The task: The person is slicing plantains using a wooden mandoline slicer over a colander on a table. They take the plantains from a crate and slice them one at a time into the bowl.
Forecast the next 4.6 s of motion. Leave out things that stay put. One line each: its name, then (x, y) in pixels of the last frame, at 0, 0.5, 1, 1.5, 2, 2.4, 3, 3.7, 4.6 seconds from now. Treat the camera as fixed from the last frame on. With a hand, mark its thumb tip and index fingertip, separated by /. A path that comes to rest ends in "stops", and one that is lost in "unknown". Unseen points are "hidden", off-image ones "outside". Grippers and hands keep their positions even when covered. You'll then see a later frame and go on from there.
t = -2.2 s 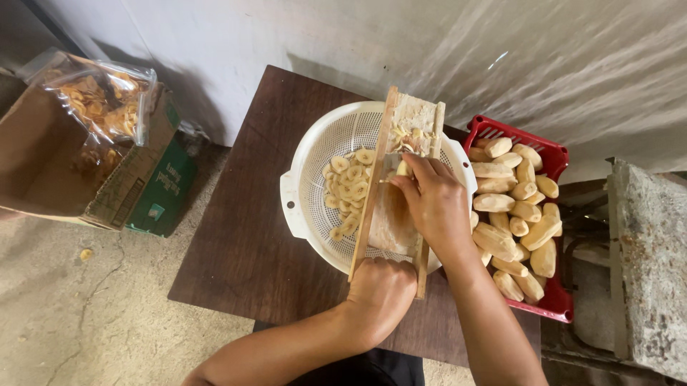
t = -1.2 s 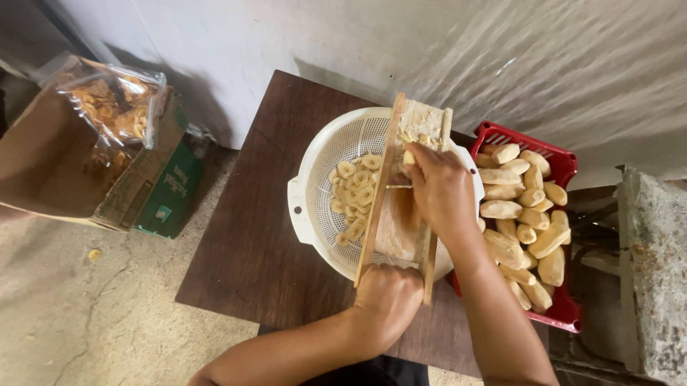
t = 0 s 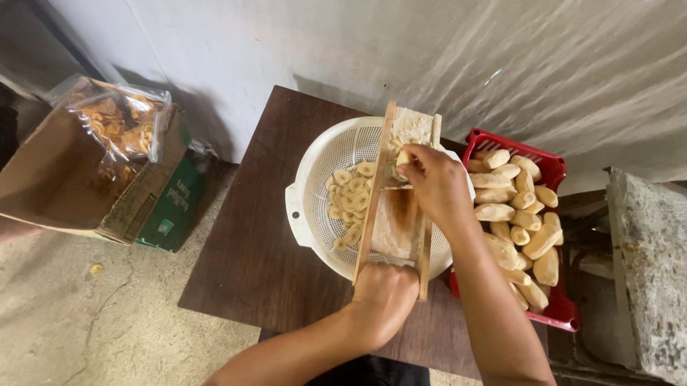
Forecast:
peeled plantain piece: (404, 159) (408, 176) (409, 196) (402, 198) (396, 163) (399, 215) (407, 165) (394, 156) (398, 192)
right hand: (400, 169)/(408, 149) (404, 188)/(411, 163) (414, 201)/(418, 179) (412, 208)/(404, 183) (405, 169)/(395, 148) (408, 225)/(401, 206) (415, 170)/(412, 152) (399, 163)/(394, 149) (403, 200)/(400, 183)

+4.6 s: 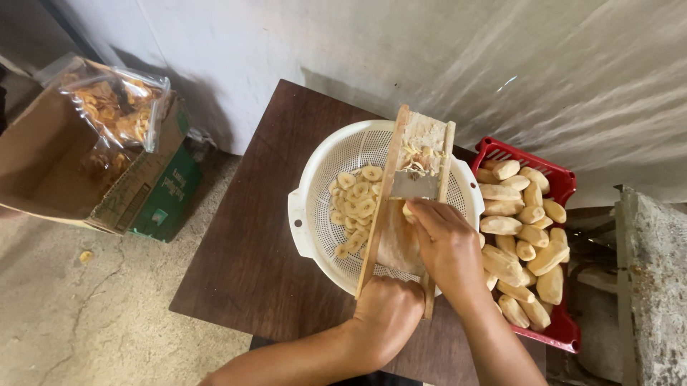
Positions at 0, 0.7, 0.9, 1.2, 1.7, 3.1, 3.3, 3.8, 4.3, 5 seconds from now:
peeled plantain piece: (409, 210) (413, 199) (411, 201) (406, 220) (404, 173) (410, 214) (409, 193) (423, 185) (416, 196) (415, 192)
right hand: (414, 219)/(412, 201) (422, 206)/(420, 187) (420, 207)/(415, 190) (415, 225)/(412, 211) (413, 179)/(408, 167) (414, 223)/(414, 200) (413, 198)/(412, 180) (425, 191)/(425, 170) (418, 202)/(422, 183) (421, 196)/(421, 178)

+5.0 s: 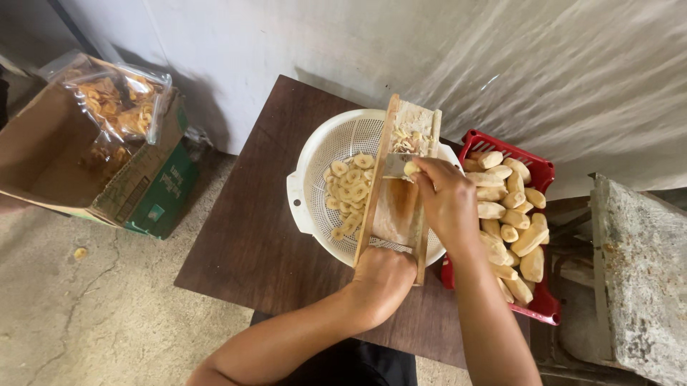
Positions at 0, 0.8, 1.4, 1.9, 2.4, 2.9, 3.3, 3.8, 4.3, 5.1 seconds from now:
peeled plantain piece: (411, 168) (404, 154) (407, 195) (405, 153) (407, 197) (408, 157) (419, 161) (411, 170) (408, 157) (409, 172)
right hand: (416, 172)/(417, 155) (412, 157)/(409, 143) (413, 206)/(410, 185) (407, 156)/(410, 143) (409, 203)/(413, 193) (411, 151)/(417, 145) (420, 159)/(427, 149) (412, 176)/(417, 163) (411, 160)/(416, 157) (410, 179)/(408, 165)

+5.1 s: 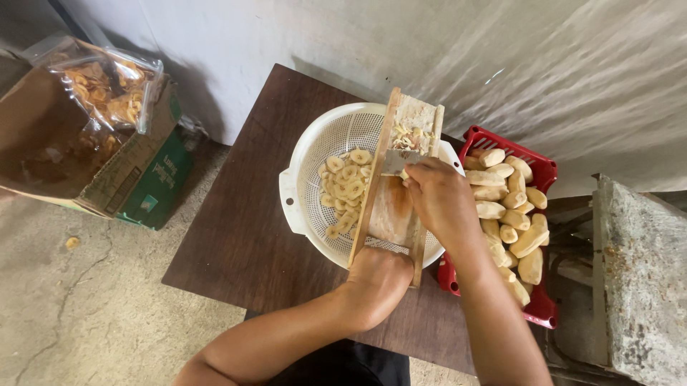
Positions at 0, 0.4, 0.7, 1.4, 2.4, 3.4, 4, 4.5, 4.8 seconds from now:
peeled plantain piece: (406, 174) (397, 171) (405, 179) (403, 168) (407, 169) (403, 156) (409, 172) (407, 187) (411, 171)
right hand: (406, 181)/(405, 166) (402, 180)/(399, 165) (408, 185)/(410, 169) (408, 173)/(409, 158) (406, 179)/(412, 165) (410, 160)/(407, 149) (417, 178)/(413, 158) (419, 191)/(414, 173) (421, 174)/(416, 157)

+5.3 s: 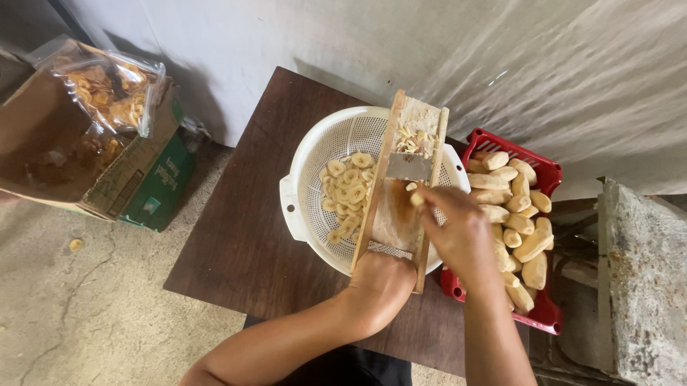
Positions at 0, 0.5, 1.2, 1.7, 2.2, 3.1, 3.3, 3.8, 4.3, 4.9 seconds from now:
peeled plantain piece: (416, 198) (399, 168) (405, 174) (406, 187) (406, 153) (408, 156) (409, 155) (412, 183) (418, 180) (396, 181)
right hand: (428, 202)/(425, 185) (404, 170)/(402, 158) (411, 182)/(412, 165) (408, 195)/(409, 185) (406, 161)/(409, 151) (411, 148)/(414, 141) (411, 155)/(415, 140) (416, 180)/(422, 174) (418, 189)/(428, 177) (401, 184)/(402, 174)

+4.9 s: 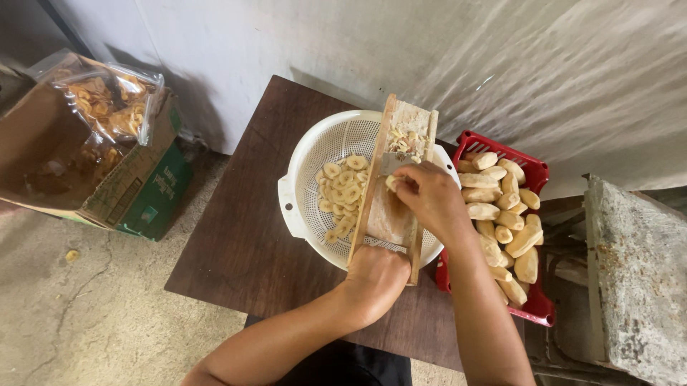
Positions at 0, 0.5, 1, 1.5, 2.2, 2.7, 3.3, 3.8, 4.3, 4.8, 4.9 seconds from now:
peeled plantain piece: (392, 182) (404, 188) (389, 176) (404, 186) (401, 177) (402, 181) (399, 175) (396, 172) (399, 165) (401, 174) (400, 178)
right hand: (396, 185)/(397, 176) (409, 196)/(409, 181) (394, 180)/(397, 170) (407, 195)/(410, 181) (401, 183)/(408, 177) (411, 193)/(403, 174) (402, 181)/(405, 167) (403, 173)/(404, 169) (399, 158)/(407, 153) (407, 182)/(406, 167) (406, 184)/(402, 171)

